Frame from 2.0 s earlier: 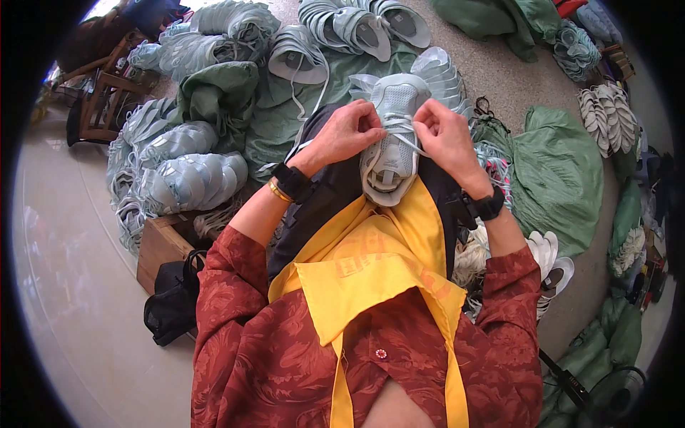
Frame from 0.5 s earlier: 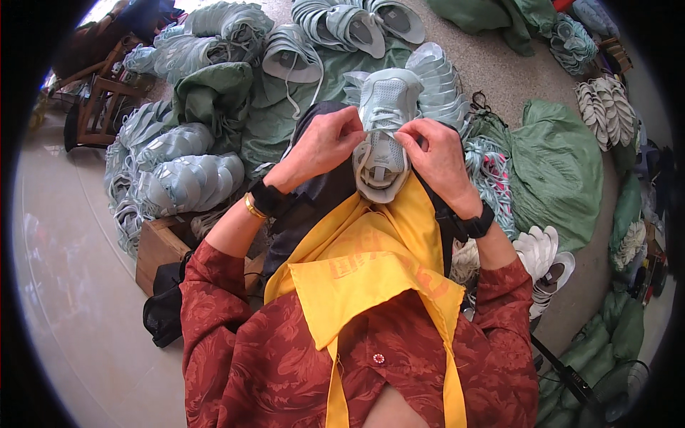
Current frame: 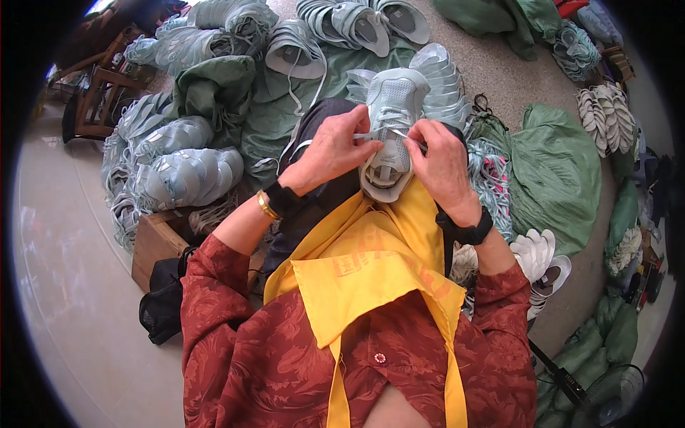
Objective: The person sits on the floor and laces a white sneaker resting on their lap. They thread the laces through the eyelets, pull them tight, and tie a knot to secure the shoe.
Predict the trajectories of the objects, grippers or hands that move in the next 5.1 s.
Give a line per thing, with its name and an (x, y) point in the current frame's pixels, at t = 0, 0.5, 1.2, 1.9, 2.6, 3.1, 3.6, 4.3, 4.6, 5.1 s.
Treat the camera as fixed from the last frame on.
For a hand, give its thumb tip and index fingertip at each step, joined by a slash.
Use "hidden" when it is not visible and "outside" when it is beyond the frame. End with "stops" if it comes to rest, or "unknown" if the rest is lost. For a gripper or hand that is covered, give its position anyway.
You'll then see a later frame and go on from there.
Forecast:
left hand: (376, 143)/(362, 129) (381, 136)/(366, 126) (355, 127)/(351, 124) (287, 137)/(283, 132) (206, 139)/(200, 138) (138, 148)/(134, 149) (132, 146)/(129, 146) (235, 111)/(234, 110) (352, 155)/(346, 157) (358, 124)/(352, 126)
right hand: (409, 141)/(416, 137) (412, 138)/(420, 134) (430, 146)/(434, 141) (506, 174)/(505, 167) (535, 194)/(534, 188) (547, 210)/(545, 204) (542, 214)/(539, 210) (542, 164)/(536, 158) (427, 145)/(421, 142) (422, 129)/(419, 125)

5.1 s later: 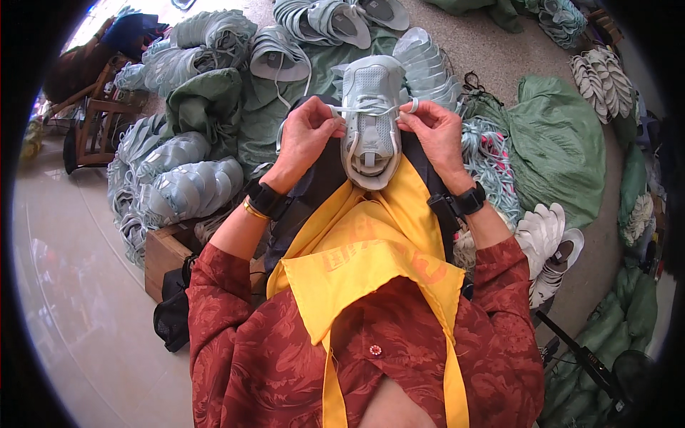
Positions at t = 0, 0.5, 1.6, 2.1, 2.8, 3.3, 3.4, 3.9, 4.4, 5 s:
pale blue-white sneaker upper: (371, 122) (372, 123) (358, 118) (358, 115) (355, 115) (352, 116) (353, 116) (356, 111) (369, 121) (372, 126)
pale blue flat shoelace: (372, 109) (371, 109) (351, 98) (351, 95) (350, 97) (348, 99) (348, 100) (348, 99) (363, 108) (361, 108)
left hand: (339, 117)/(334, 121) (338, 119)/(333, 121) (323, 105)/(314, 109) (326, 102)/(316, 107) (326, 107)/(321, 109) (336, 118)/(326, 114) (333, 118)/(326, 113) (328, 121)/(327, 113) (350, 125)/(344, 116) (345, 120)/(342, 113)
right hand: (404, 113)/(401, 109) (398, 118)/(398, 115) (380, 114)/(382, 107) (378, 108)/(384, 105) (369, 118)/(377, 116) (367, 118)/(372, 112) (367, 119)/(372, 111) (377, 124)/(379, 119) (372, 131)/(371, 124) (375, 116)/(379, 117)

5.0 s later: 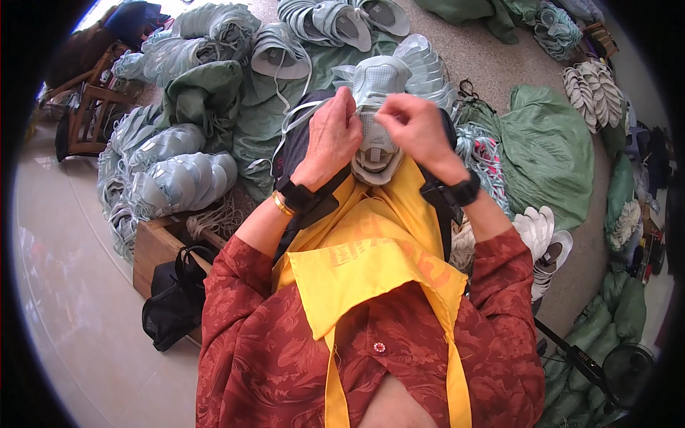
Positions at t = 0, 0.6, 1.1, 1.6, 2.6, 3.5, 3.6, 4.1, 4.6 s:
pale blue flat shoelace: (367, 105) (393, 91) (402, 105) (405, 110) (408, 93) (377, 116) stops
left hand: (350, 116)/(348, 109) (372, 125)/(366, 119) (382, 123)/(376, 117) (370, 122)/(368, 118) (392, 113)/(400, 103) (253, 90)/(253, 104) (217, 97)/(218, 109) (340, 115)/(331, 108) (343, 99)/(334, 105)
right hand: (381, 112)/(384, 113) (449, 82)/(437, 93) (446, 80)/(430, 86) (466, 90)/(453, 90) (459, 43)/(440, 44) (529, 160)/(528, 163) (536, 171)/(535, 172) (419, 125)/(420, 118) (455, 123)/(456, 117)

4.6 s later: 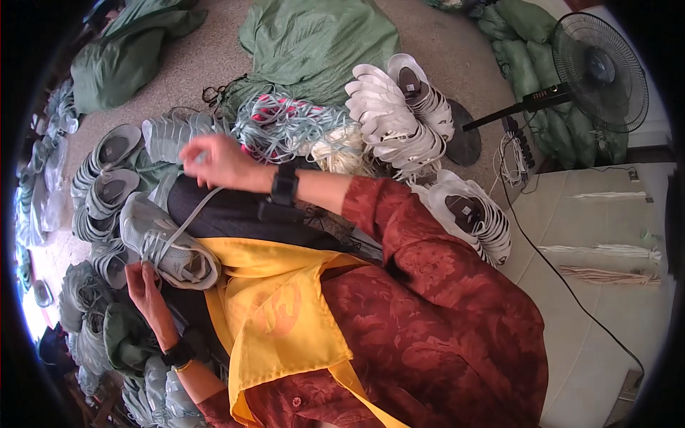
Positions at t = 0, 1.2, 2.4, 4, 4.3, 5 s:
left hand: (146, 262)/(149, 271) (160, 260)/(155, 266) (164, 257)/(160, 258) (168, 282)/(166, 289) (171, 266)/(164, 276) (168, 260)/(164, 265)
right hand: (190, 169)/(188, 162) (170, 228)/(170, 221) (196, 197)/(200, 194) (181, 236)/(182, 226) (179, 239)/(179, 225) (180, 233)/(183, 224)

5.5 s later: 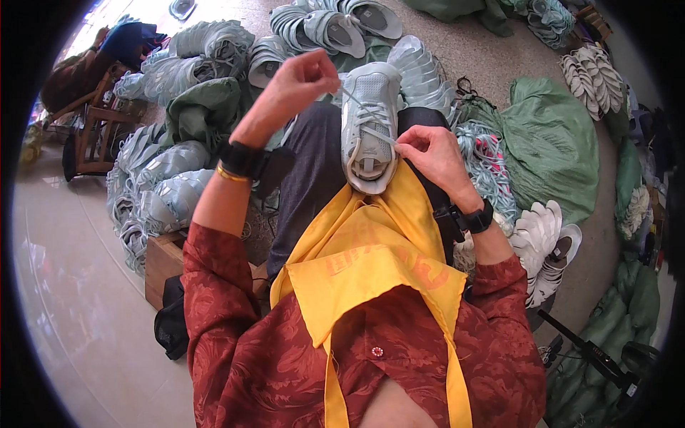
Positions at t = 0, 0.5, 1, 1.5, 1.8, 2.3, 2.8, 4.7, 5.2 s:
pale blue flat shoelace: (369, 118) (374, 124) (379, 140) (344, 135) (335, 142) (358, 119) (361, 113) (369, 108) (373, 113)
left hand: (337, 83)/(334, 82) (357, 104)/(360, 101) (323, 102)/(319, 98) (258, 87)/(263, 76) (281, 102)/(262, 113) (371, 158)/(373, 153) (355, 139)/(351, 139) (366, 130)/(366, 129) (371, 128)/(366, 127)
right hand: (399, 145)/(401, 143) (396, 165)/(394, 158) (429, 172)/(422, 173) (431, 186)/(426, 183) (400, 165)/(394, 162) (382, 153)/(382, 149) (380, 163)/(376, 155) (384, 156)/(382, 154) (395, 128)/(393, 120)

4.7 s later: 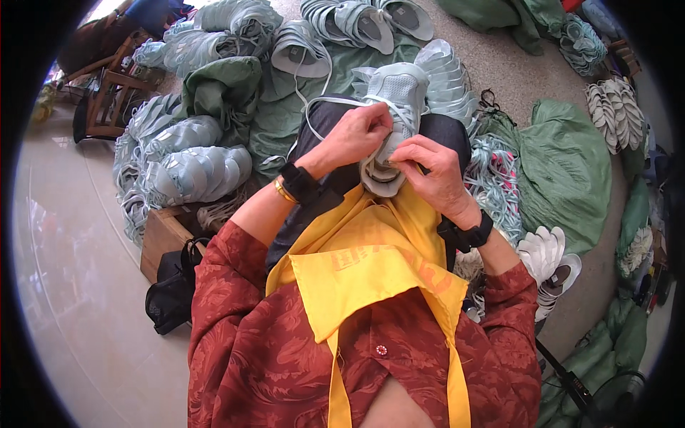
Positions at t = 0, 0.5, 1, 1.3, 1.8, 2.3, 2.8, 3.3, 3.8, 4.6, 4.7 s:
pale blue flat shoelace: (391, 109) (393, 114) (400, 121) (400, 127) (412, 130) (414, 135) (415, 137) (399, 125) (419, 132) (393, 134) (394, 139)
left hand: (384, 131)/(384, 129) (389, 129)/(385, 127) (382, 125)/(379, 122) (354, 108)/(352, 109) (379, 118)/(377, 117) (386, 110)/(392, 101) (374, 142)/(381, 134) (385, 119)/(384, 114) (378, 116)/(374, 118) (395, 143)/(387, 135) (391, 145)/(386, 139)
right hand: (400, 160)/(398, 158) (414, 133)/(414, 125) (437, 133)/(436, 131) (511, 129)/(498, 125) (556, 162)/(553, 155) (541, 198)/(539, 193) (462, 145)/(457, 141) (421, 128)/(413, 120) (482, 129)/(476, 159) (398, 146)/(393, 137) (403, 149)/(402, 145)

